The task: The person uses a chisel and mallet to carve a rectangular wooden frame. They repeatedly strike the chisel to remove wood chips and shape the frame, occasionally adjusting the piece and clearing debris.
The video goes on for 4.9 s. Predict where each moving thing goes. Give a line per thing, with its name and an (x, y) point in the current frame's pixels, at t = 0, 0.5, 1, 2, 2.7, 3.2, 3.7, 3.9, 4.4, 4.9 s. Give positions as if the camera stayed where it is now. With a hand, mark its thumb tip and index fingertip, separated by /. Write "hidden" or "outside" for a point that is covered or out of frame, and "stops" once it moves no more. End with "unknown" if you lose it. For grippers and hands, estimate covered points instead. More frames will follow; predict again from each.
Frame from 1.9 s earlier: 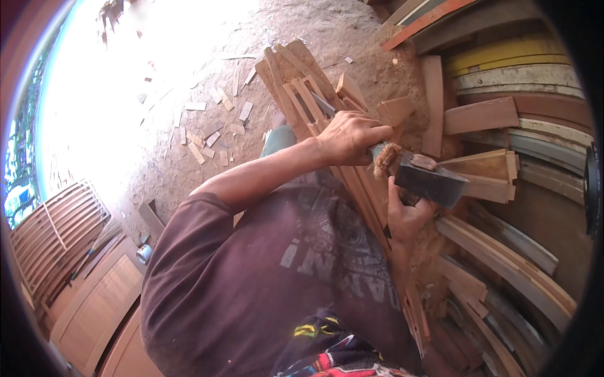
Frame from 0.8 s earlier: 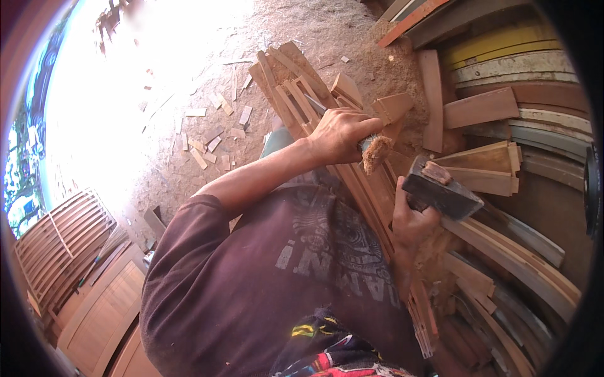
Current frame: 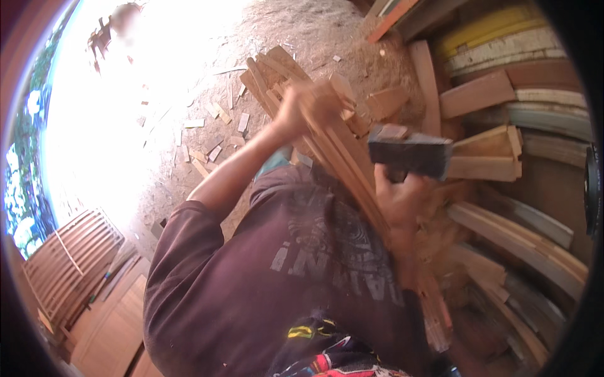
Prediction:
hatchet-style mallet with dark metal head: (406, 160) (446, 121) (365, 79) (302, 36) (326, 48) (329, 55) (382, 176) (388, 201) (406, 222) (384, 236)
short chisel with frayed brown handle end: (310, 106) (291, 78) (272, 59) (278, 74) (287, 73) (281, 74) (281, 68) (292, 109) (389, 139) (363, 132)
left hand: (338, 99)/(328, 100) (323, 75)/(312, 80) (301, 52)/(294, 57) (314, 50)/(311, 45) (315, 69)/(313, 55) (307, 68)/(304, 67) (313, 58)/(303, 68) (318, 92)/(302, 87) (404, 155)/(412, 152) (370, 151)/(373, 146)
right hand: (377, 165)/(386, 152) (392, 122)/(400, 110) (348, 114)/(361, 104) (318, 70)/(333, 64) (336, 75)/(348, 69) (333, 87)/(346, 78) (359, 190)/(369, 180) (359, 205)/(367, 205) (379, 213)/(382, 217) (361, 244)/(372, 239)

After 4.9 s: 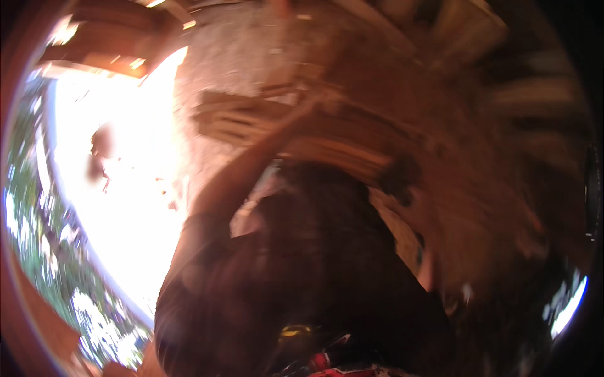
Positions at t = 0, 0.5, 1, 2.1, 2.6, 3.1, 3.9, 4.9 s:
hatchet-style mallet with dark metal head: (400, 183) (402, 180) (400, 185) (400, 185) (400, 185) (424, 167) (411, 159) (74, 218)
long chisel with pale mushroomed wooden handle: hidden hidden hidden (445, 141) (250, 58) (177, 93) (186, 87) (205, 79)
left hand: (342, 111)/(342, 104) (343, 123)/(350, 109) (299, 136)/(298, 122) (414, 152)/(426, 121) (282, 63)/(266, 37) (176, 50)/(177, 65) (203, 63)/(201, 66) (225, 67)/(221, 62)
right hand: (389, 201)/(401, 190) (390, 202)/(406, 189) (424, 170)/(428, 171) (496, 167)/(505, 159) (405, 204)/(420, 188) (413, 166)/(425, 156) (389, 143)/(397, 157) outside/(164, 3)

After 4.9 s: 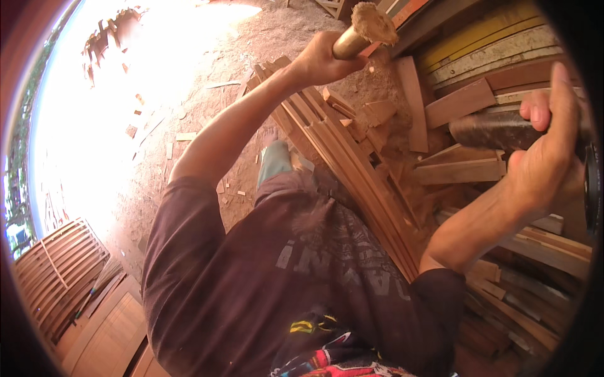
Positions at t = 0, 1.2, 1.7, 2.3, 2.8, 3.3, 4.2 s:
hatchet-style mallet with dark metal head: (528, 130) (435, 174) (435, 171) (444, 166) (455, 91) (430, 182) (416, 188)
long chisel with pale mushroomed wooden handle: (335, 55) (371, 127) (359, 121) (368, 120) (338, 67) (264, 38) (371, 148)
left hand: (364, 65)/(355, 57) (375, 141)/(390, 125) (363, 133)/(378, 117) (374, 135)/(384, 116) (362, 77)/(355, 69) (279, 21)/(282, 24) (381, 159)/(392, 142)
right hand: (506, 52)/(501, 81) (410, 174)/(416, 174) (411, 173)/(418, 174) (421, 166)/(426, 175) (428, 108)/(437, 108) (407, 179)/(413, 186) (390, 194)/(400, 187)

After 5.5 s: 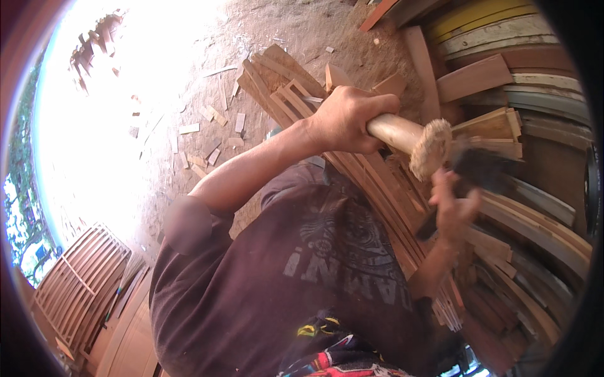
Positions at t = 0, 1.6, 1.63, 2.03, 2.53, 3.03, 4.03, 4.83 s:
hatchet-style mallet with dark metal head: (467, 181) (549, 225) (564, 218) (539, 143) (423, 144) (387, 181) (390, 186) (391, 187)
long chisel with pale mushroomed wooden handle: (370, 124) (326, 67) (328, 61) (324, 71) (333, 85) (243, 44) (237, 44) (255, 43)
left hand: (381, 136)/(390, 119) (354, 76)/(343, 70) (355, 75)/(343, 69) (353, 80)/(342, 76) (364, 82)/(354, 66) (261, 26)/(263, 33) (247, 16)/(237, 28) (258, 13)/(247, 26)
right hand: (442, 172)/(445, 183) (566, 140)/(544, 154) unknown

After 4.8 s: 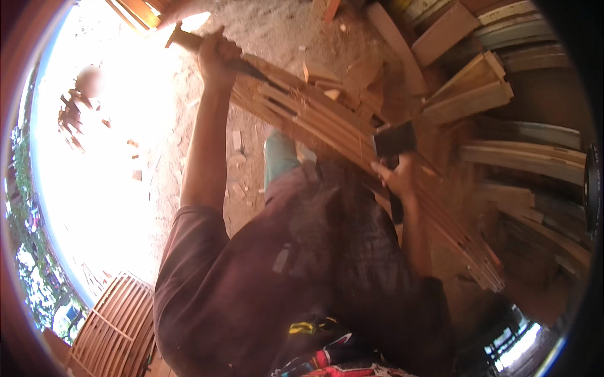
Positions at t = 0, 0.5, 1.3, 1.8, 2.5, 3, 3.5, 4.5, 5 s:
hatchet-style mallet with dark metal head: (394, 153) (394, 152) (392, 151) (395, 156) (370, 186) (363, 186) (369, 184) (456, 58) (540, 176)
long chisel with pale mushroomed wooden handle: (225, 57) (172, 53) (185, 97) (227, 42) (232, 25) (252, 31) (264, 32) (319, 55) (325, 68)
left hand: (218, 29)/(212, 44) (161, 22)/(162, 39) (201, 59)/(191, 58) (244, 11)/(243, 8) outside/(243, 10) (278, 2)/(261, 21) (295, 20)/(283, 34) (353, 63)/(353, 55) (353, 76)/(357, 67)
right hand: (375, 164)/(382, 165) (375, 161)/(382, 160) (371, 162)/(379, 162) (371, 159)/(380, 168) (345, 176)/(350, 186) (337, 177)/(342, 185) (340, 175)/(347, 184) (412, 86)/(440, 98) (534, 68)/(546, 66)

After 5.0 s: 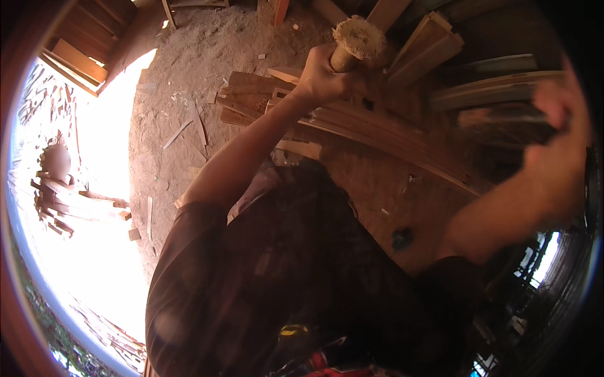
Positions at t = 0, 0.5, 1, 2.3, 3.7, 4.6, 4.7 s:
hatchet-style mallet with dark metal head: (524, 118) (409, 109) (395, 147) (404, 148) (402, 152) (425, 109) (462, 84)
long chisel with pale mushroomed wooden handle: (336, 68) (308, 67) (307, 77) (364, 118) (287, 35) (330, 51) (339, 55)
left hand: (364, 71)/(362, 62) (341, 66)/(338, 64) (342, 84)/(338, 76) (383, 141)/(381, 124) (311, 12)/(298, 27) (359, 53)/(351, 57) (368, 59)/(360, 59)
right hand: (511, 65)/(515, 57) (392, 132)/(398, 113) (395, 162)/(403, 144) (400, 123)/(405, 116) (394, 165)/(409, 139) (408, 112)/(413, 118) (438, 81)/(441, 86)

